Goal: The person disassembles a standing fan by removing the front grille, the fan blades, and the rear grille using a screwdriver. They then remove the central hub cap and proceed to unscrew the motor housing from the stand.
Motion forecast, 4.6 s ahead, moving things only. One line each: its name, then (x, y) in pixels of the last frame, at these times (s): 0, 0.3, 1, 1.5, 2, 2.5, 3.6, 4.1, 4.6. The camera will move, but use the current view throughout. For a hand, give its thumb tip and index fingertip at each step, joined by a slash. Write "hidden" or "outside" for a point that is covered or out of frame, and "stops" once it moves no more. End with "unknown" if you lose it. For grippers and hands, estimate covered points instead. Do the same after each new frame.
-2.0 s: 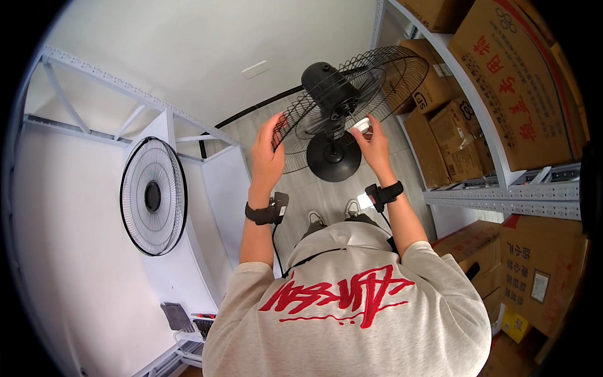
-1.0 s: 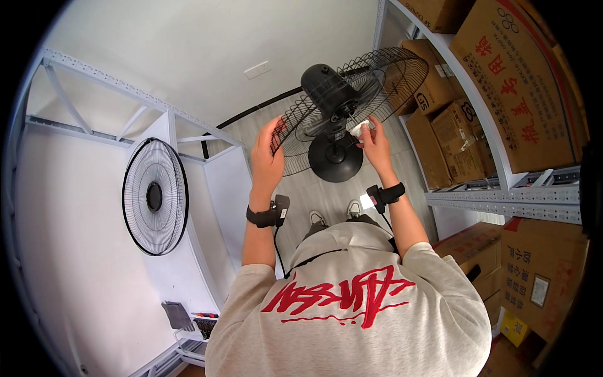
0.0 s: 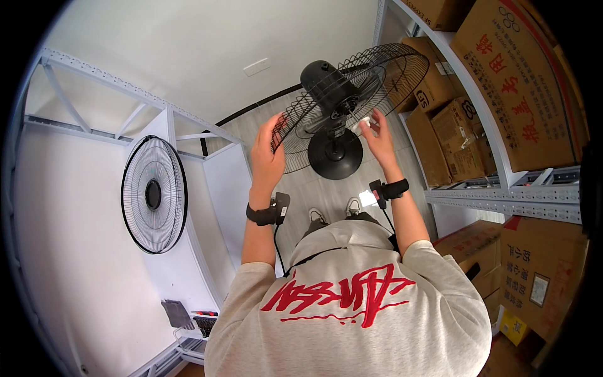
right hand: (360, 124)/(371, 110) (361, 123)/(361, 116) (362, 122)/(365, 116) (357, 124)/(367, 115) (364, 119)/(360, 121) (357, 128)/(366, 118) (354, 135)/(368, 120) (359, 129)/(368, 120) (358, 131)/(367, 119)

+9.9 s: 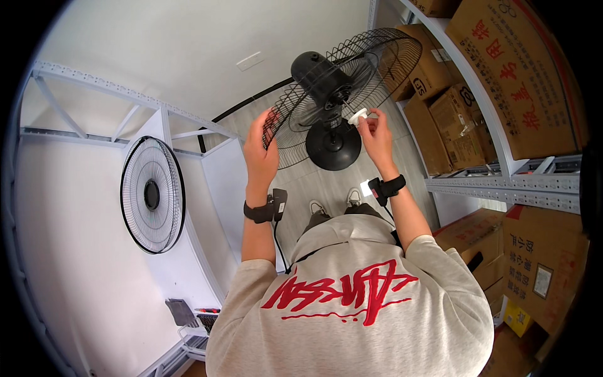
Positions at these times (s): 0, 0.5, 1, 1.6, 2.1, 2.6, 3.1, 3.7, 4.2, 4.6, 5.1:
white plastic hub cap: (358, 117) (358, 116) (357, 117) (357, 117) (358, 117) (357, 117) (358, 118) (381, 116) (355, 162) (303, 194) (242, 231)
left hand: (269, 139)/(269, 110) (269, 138)/(269, 109) (268, 139)/(269, 110) (269, 138)/(269, 110) (270, 138)/(269, 111) (269, 139)/(269, 110) (269, 139)/(268, 111) (281, 134)/(254, 103) (359, 210)/(297, 143) (337, 211)/(273, 167) (278, 230)/(219, 209)
right hand: (357, 121)/(370, 110) (355, 122)/(368, 110) (355, 121)/(369, 114) (363, 114)/(368, 115) (355, 122)/(363, 125) (360, 116)/(367, 116) (357, 121)/(364, 125) (379, 129)/(388, 111) (351, 169)/(354, 140) (314, 197)/(310, 169) (269, 221)/(259, 202)

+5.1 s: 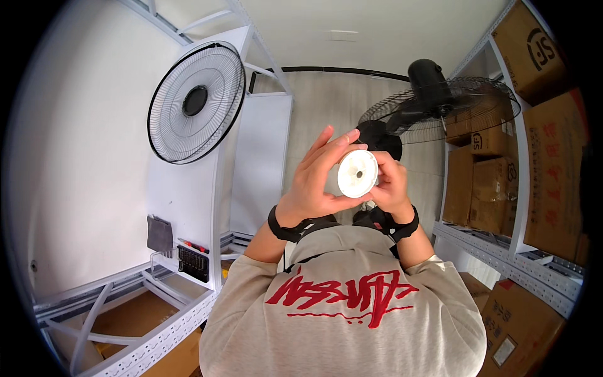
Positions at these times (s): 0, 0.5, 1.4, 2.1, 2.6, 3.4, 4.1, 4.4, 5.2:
white plastic hub cap: (357, 173) (276, 171) (202, 134) (195, 139) stops
black wire rear fan grille: (439, 107) (439, 107) (439, 107) (439, 107) (436, 103) (430, 102) (428, 105) stops
left hand: (370, 193)/(348, 138) (298, 185)/(269, 151) (211, 132)/(191, 130) (386, 129)/(377, 82) (391, 99)/(396, 77) (371, 101)/(388, 77) (365, 106)/(386, 80) (365, 103)/(387, 77) (402, 110)/(404, 88)
right hand: (354, 180)/(358, 156) (290, 179)/(289, 147) (316, 154)/(318, 141) (424, 143)/(424, 144) (437, 111)/(422, 120) (433, 106)/(413, 116) (431, 109)/(415, 119) (430, 106)/(413, 115) (429, 110)/(417, 118)

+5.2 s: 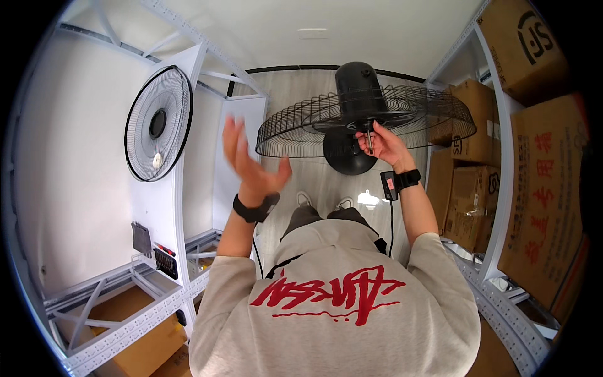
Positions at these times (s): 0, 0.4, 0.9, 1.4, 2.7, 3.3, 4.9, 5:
left hand: (284, 149)/(269, 131) (306, 120)/(301, 97) (273, 122)/(281, 113) (285, 144)/(284, 133) (273, 173)/(258, 111) (277, 165)/(272, 118) (285, 143)/(282, 113) (285, 143)/(283, 113)
right hand: (374, 122)/(359, 132) (377, 127)/(360, 136) (414, 155)/(412, 156) (465, 136)/(466, 134) (471, 125)/(479, 121) (392, 133)/(375, 139) (370, 122)/(377, 126) (370, 123)/(380, 126)

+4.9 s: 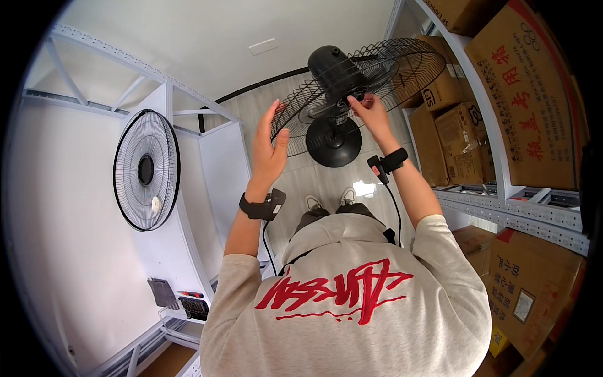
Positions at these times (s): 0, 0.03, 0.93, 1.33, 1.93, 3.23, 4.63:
black plastic ring nut: (355, 96) (356, 96) (354, 98) (354, 98) (358, 97) (288, 201) (153, 191)
left hand: (289, 126)/(277, 101) (289, 126)/(277, 101) (288, 128)/(276, 103) (288, 128)/(276, 104) (286, 128)/(276, 104) (302, 223)/(299, 179) (177, 166)/(165, 158)
right hand: (352, 94)/(357, 99) (352, 95)/(360, 98) (359, 92)/(354, 104) (357, 94)/(354, 105) (349, 103)/(367, 97) (313, 203)/(290, 180) (296, 176)/(295, 175)

